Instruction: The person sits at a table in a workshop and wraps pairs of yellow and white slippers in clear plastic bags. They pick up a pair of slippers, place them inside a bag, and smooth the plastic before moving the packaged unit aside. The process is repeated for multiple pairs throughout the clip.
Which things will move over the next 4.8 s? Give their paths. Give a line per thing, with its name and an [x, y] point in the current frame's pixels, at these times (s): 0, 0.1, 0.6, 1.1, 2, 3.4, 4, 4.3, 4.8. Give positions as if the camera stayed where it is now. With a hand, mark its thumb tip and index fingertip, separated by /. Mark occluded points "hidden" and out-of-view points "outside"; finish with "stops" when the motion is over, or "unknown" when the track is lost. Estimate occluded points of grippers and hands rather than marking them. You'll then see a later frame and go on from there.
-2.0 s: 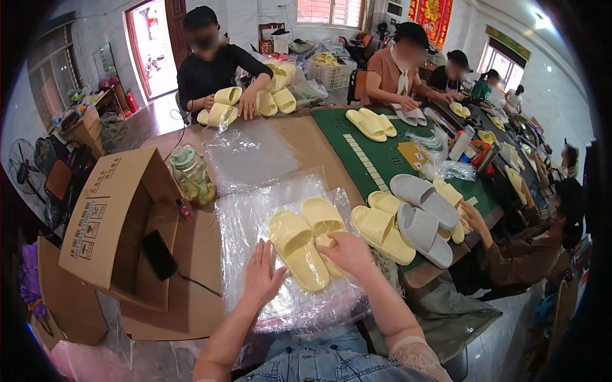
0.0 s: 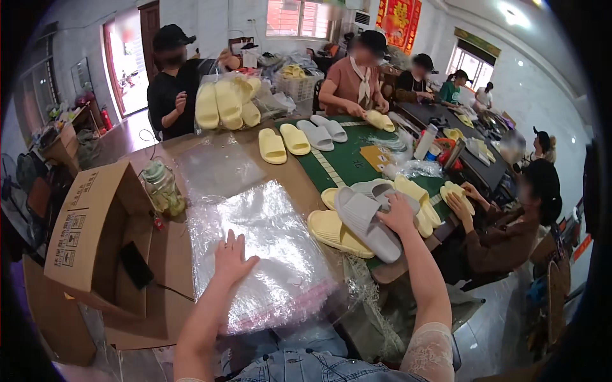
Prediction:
pair of grey slippers: [375, 216] [368, 214] [365, 209] [366, 204] [259, 272] [249, 272] [267, 260] [263, 260] [334, 264]
left hand: [255, 259]/[240, 235] [256, 260]/[240, 237] [270, 274]/[261, 248] [275, 288]/[262, 262] [233, 236]/[225, 216] [220, 229]/[222, 220] [233, 237]/[227, 226] [227, 238]/[226, 228] [224, 251]/[219, 234]
right hand: [379, 214]/[387, 197] [371, 211]/[378, 196] [363, 202]/[363, 198] [367, 191]/[364, 189] [277, 269]/[276, 253] [266, 263]/[267, 256] [272, 258]/[275, 242] [267, 248]/[266, 243] [342, 236]/[333, 229]

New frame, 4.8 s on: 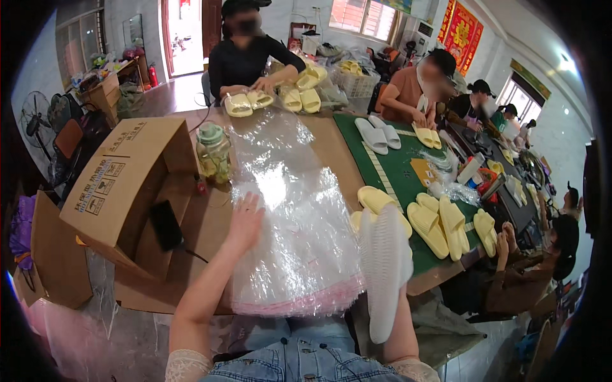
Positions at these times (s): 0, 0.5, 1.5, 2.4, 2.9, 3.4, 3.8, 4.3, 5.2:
pair of grey slippers: [386, 267] [393, 281] [320, 232] [357, 306] [342, 284] [309, 250] [313, 244] [315, 244] [426, 282]
clear plastic bag: [295, 244] [297, 243] [292, 246] [292, 246] [287, 235] [296, 247] [301, 248] [305, 248] [424, 289]
left hand: [266, 230]/[265, 212] [311, 276]/[313, 251] [306, 282]/[306, 260] [313, 256]/[317, 246] [335, 272]/[344, 255] [340, 285]/[351, 267] [301, 269]/[289, 236] [281, 259]/[265, 233] [272, 260]/[266, 239]
right hand: [390, 242]/[381, 233] [397, 260]/[390, 249] [325, 219]/[327, 213] [357, 304]/[353, 287] [338, 279]/[336, 269] [312, 250]/[316, 234] [322, 273]/[326, 252] [318, 247]/[334, 242] [436, 286]/[439, 282]

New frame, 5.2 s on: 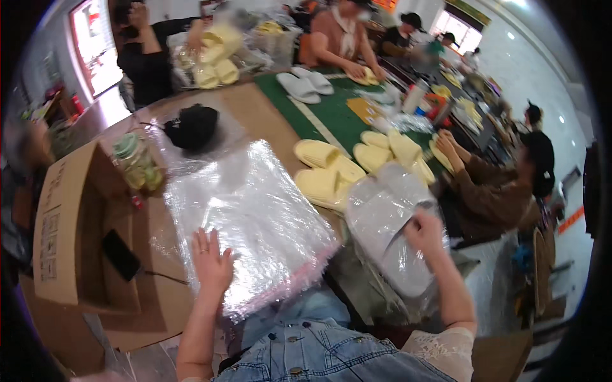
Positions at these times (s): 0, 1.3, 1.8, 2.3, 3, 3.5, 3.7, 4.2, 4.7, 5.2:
pair of yellow slippers: [327, 175] [323, 176] [329, 235] [274, 204] [326, 260] [315, 265] [296, 255] [263, 245] [255, 224] [258, 230]
clear plastic bag: [249, 227] [249, 227] [245, 226] [237, 233] [234, 231] [237, 227] [239, 228] [239, 235] [244, 231] [249, 229]
left hand: [227, 252]/[212, 232] [230, 224]/[230, 199] [238, 222]/[235, 201] [265, 275]/[253, 240] [251, 250]/[252, 235] [266, 256]/[269, 238] [274, 259]/[280, 241] [267, 262]/[274, 240] [274, 278]/[278, 251] [236, 237]/[227, 216]
right hand: [406, 228]/[408, 222] [323, 171]/[323, 165] [327, 221]/[315, 211] [279, 192]/[278, 186] [332, 255]/[317, 239] [319, 258]/[322, 252] [295, 251]/[294, 245] [266, 238]/[268, 228] [263, 237]/[262, 216] [290, 253]/[292, 245]

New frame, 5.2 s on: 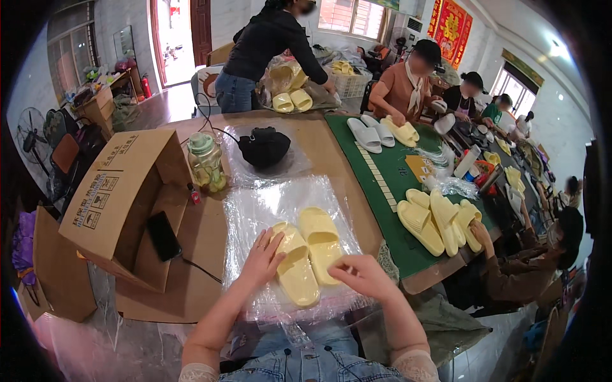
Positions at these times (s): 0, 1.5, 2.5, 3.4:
pair of yellow slippers: [309, 254] [362, 287] hidden hidden
pair of yellow slippers: [447, 222] [447, 222] [412, 223] [428, 228]
clear plastic bag: [298, 251] [364, 293] hidden hidden
clear plastic bag: hidden [284, 248] [298, 246] [297, 248]
left hand: [283, 255]/[280, 235] [275, 257]/[270, 245] [285, 244]/[276, 216] [300, 241]/[307, 202]
right hand: [331, 281]/[334, 275] [370, 283]/[370, 276] [420, 226]/[425, 222] [439, 221]/[433, 213]

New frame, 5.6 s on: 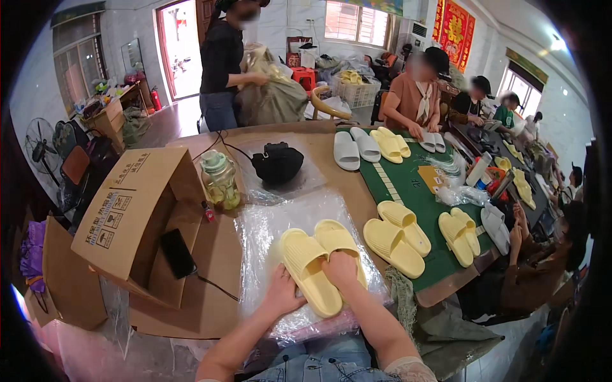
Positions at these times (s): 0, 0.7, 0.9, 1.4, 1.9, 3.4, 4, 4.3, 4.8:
pair of yellow slippers: [321, 265] [321, 266] [321, 266] [336, 255] [394, 290] [352, 301] [324, 264] [324, 262] [327, 268]
left hand: [310, 295]/[302, 266] [309, 295]/[301, 266] [310, 295]/[300, 267] [311, 292]/[294, 264] [326, 313]/[329, 291] [340, 294]/[344, 288] [345, 308]/[354, 302] [337, 308]/[346, 300] [294, 273]/[285, 253]
right hand: [322, 261]/[332, 263] [323, 260]/[334, 262] [323, 261]/[334, 262] [345, 251]/[346, 255] [401, 287]/[397, 276] [351, 301]/[359, 301] [328, 267]/[333, 270] [327, 269]/[328, 261] [370, 321]/[366, 319]

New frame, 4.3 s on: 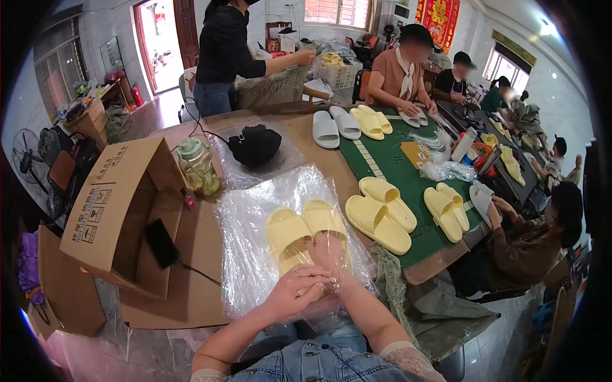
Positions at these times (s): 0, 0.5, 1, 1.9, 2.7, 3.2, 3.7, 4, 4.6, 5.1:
pair of yellow slippers: [307, 243] [310, 249] [307, 246] [433, 325] hidden hidden hidden hidden hidden hidden
pair of yellow slippers: [382, 215] [382, 215] [382, 215] [382, 215] [382, 215] [341, 301] [312, 237] stops
clear plastic bag: [292, 244] [296, 248] [297, 246] [429, 326] hidden hidden hidden hidden hidden hidden
left hand: [320, 289]/[329, 280] [277, 256]/[266, 236] [275, 257]/[265, 235] [267, 255]/[264, 245] [281, 261]/[265, 236] [280, 262]/[264, 238] [277, 262]/[262, 239] stops
right hand: [311, 250]/[312, 242] [354, 301]/[350, 299] [305, 245]/[316, 244] [448, 308]/[452, 307] [393, 213]/[392, 208] [346, 292]/[338, 285] [312, 234]/[318, 229] stops

